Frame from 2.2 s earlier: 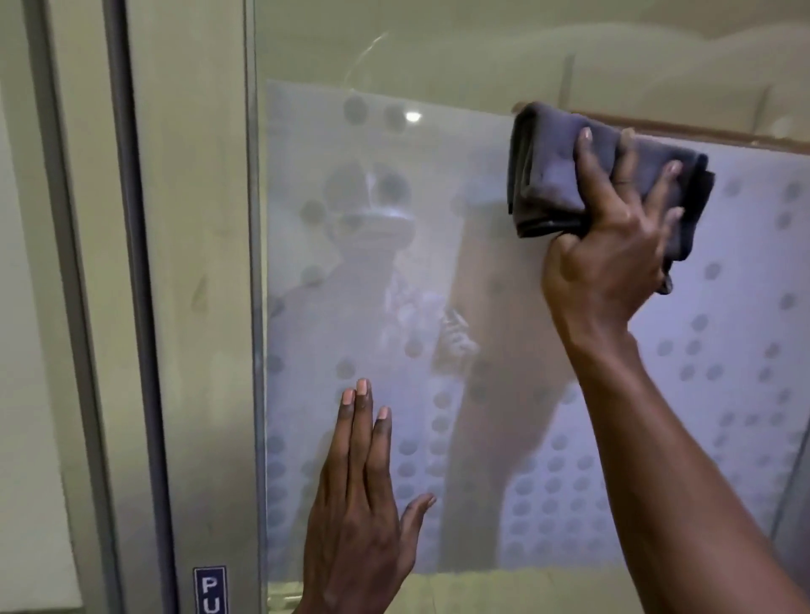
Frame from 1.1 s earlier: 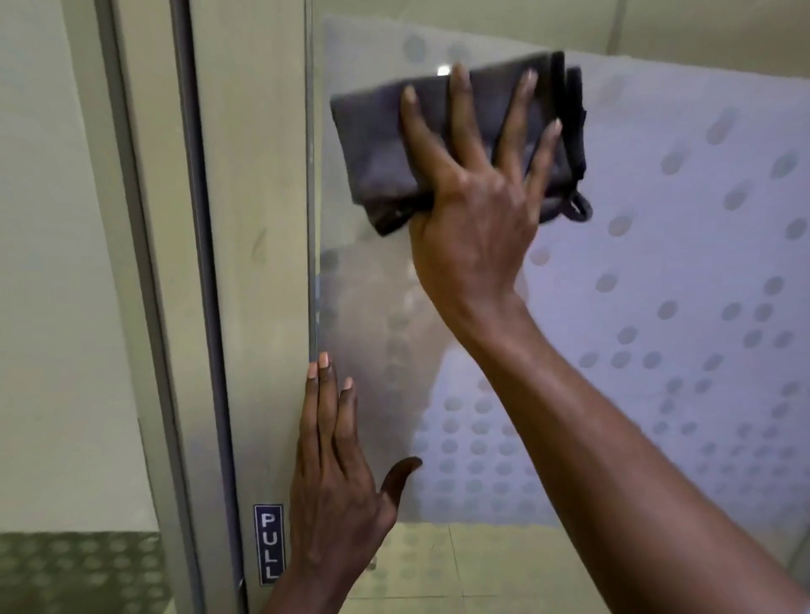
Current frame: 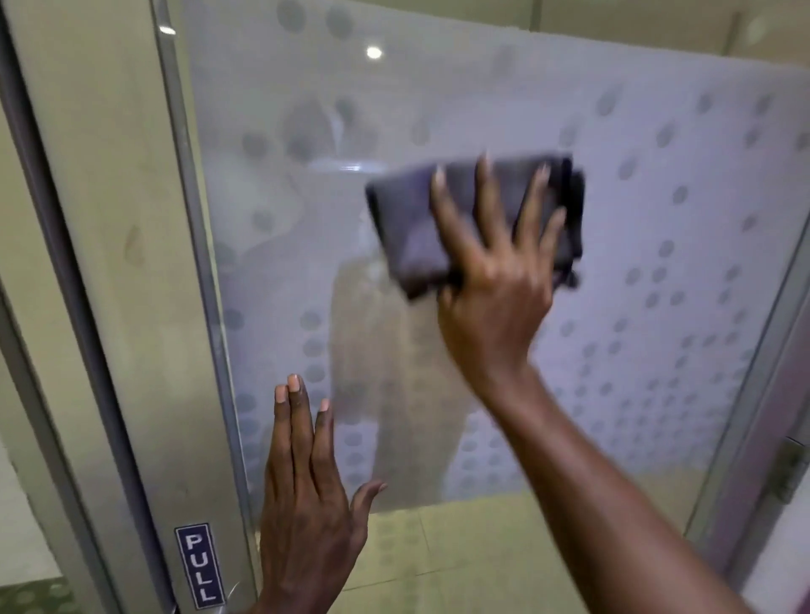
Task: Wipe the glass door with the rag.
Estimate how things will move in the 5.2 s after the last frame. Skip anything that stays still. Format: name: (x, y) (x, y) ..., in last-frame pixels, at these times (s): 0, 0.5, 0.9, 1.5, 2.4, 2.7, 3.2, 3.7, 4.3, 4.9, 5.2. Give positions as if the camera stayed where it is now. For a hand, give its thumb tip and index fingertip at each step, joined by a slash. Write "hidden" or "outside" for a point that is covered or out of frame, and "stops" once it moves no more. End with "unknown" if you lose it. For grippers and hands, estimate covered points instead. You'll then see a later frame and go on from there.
folded gray rag with black trim: (476, 222) (510, 404) (546, 315) (570, 383) (639, 266) (609, 457) (726, 165) (632, 433) (785, 164) (701, 429) (795, 229)
left hand: (386, 474)/(317, 400) (434, 448)/(385, 373) (447, 460)/(399, 374) (484, 425)/(436, 329) (526, 412)/(493, 324) (529, 412)/(493, 325) (571, 402)/(542, 320) (563, 409)/(541, 322) (589, 411)/(575, 329) (619, 422)/(603, 335) (617, 419)/(601, 336)
right hand: (444, 255)/(449, 179) (502, 440)/(494, 366) (523, 354)/(519, 280) (564, 428)/(554, 345) (621, 320)/(637, 224) (614, 477)/(593, 415) (712, 181)/(716, 113) (633, 453)/(614, 394) (774, 187)/(783, 116) (690, 435)/(686, 389) (801, 264)/(802, 193)

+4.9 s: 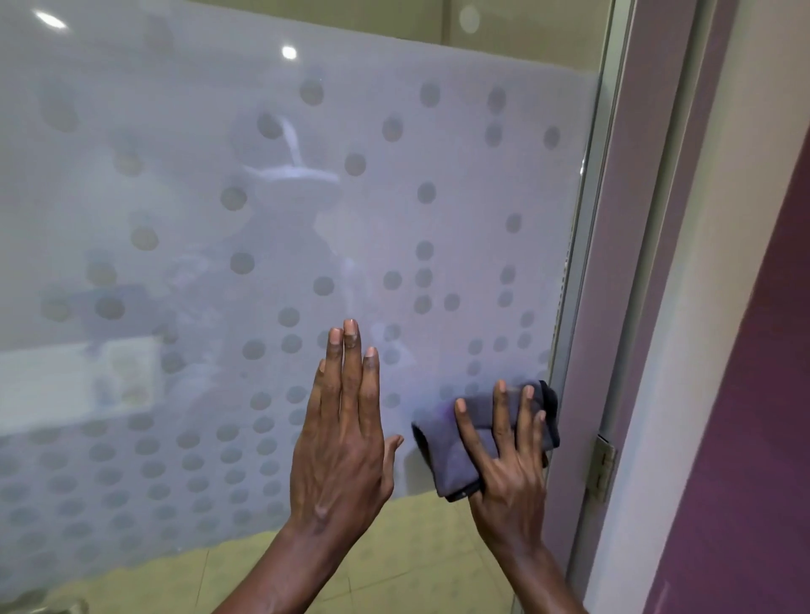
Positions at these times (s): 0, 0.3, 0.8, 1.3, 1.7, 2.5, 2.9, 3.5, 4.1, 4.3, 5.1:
folded gray rag with black trim: (486, 438) (538, 227) (539, 121) (214, 103) (241, 407) (54, 128) (81, 442) outside (111, 492) (88, 403) (49, 430)
left hand: (396, 438)/(357, 346) (396, 434)/(356, 347) (367, 410)/(299, 333) (199, 423)/(63, 353) (140, 460)/(20, 381) (22, 459)/outside outside outside outside outside outside
right hand: (482, 445)/(469, 397) (547, 263)/(540, 191) (532, 188)/(554, 69) (224, 137)/(132, 23) (251, 415)/(195, 364) (56, 154)/outside (93, 440)/(22, 394) outside (122, 492)/(61, 442) (82, 401)/(39, 344) (46, 435)/outside

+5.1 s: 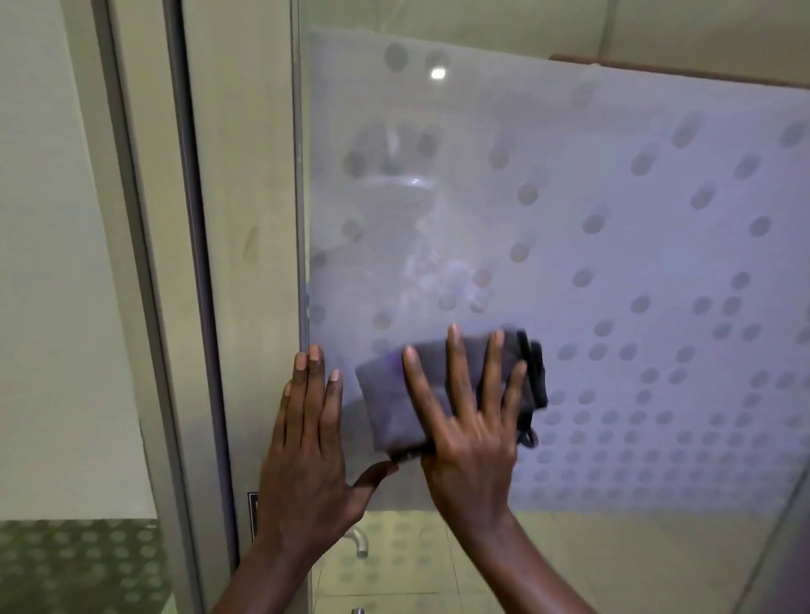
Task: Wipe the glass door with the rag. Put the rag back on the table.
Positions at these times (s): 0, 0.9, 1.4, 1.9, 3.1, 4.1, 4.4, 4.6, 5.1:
folded gray rag with black trim: (451, 392) (514, 454) (570, 557) outside hidden hidden hidden hidden hidden
left hand: (397, 453)/(329, 368) (400, 451)/(332, 368) (524, 508)/(493, 502) outside unknown
right hand: (429, 395)/(425, 346) (516, 452)/(496, 407) (617, 517)/(620, 475) (649, 610)/(612, 606) unknown

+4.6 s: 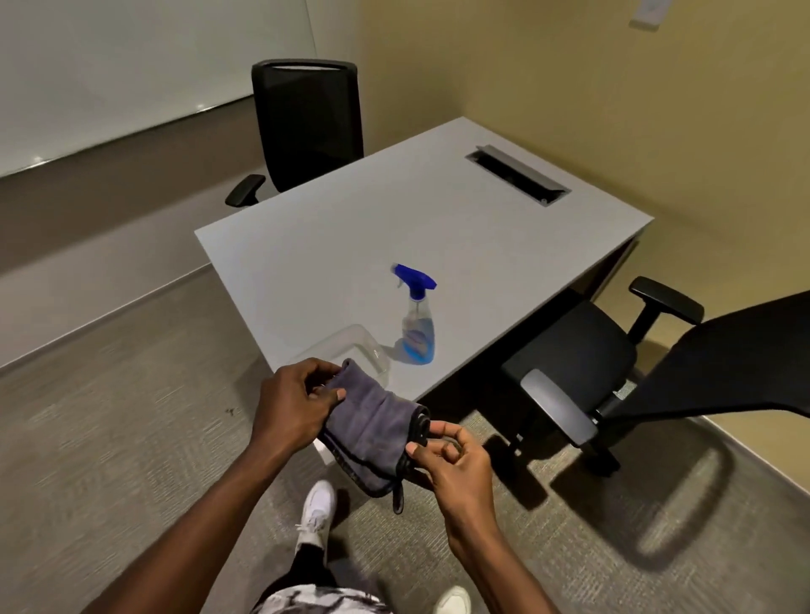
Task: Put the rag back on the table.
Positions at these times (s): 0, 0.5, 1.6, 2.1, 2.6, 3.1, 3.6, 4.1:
folded gray rag with black trim: (372, 428) (316, 375) (323, 385) stops
spray bottle with blue trigger: (418, 319) (418, 319) (418, 319) (418, 319) (425, 324) (395, 311) (359, 335) (361, 346)
left hand: (341, 389)/(338, 371) (290, 333)/(304, 325) (308, 353)/(314, 351) (293, 352)/(297, 338) (288, 349)/(290, 353) (288, 351)/(290, 354) stops
right hand: (412, 449)/(425, 429) (337, 385)/(346, 359) (334, 383)/(344, 368) (364, 353)/(381, 350) (398, 310)/(428, 305) (369, 293)/(393, 295) (332, 318)/(358, 308) (336, 334)/(363, 325)

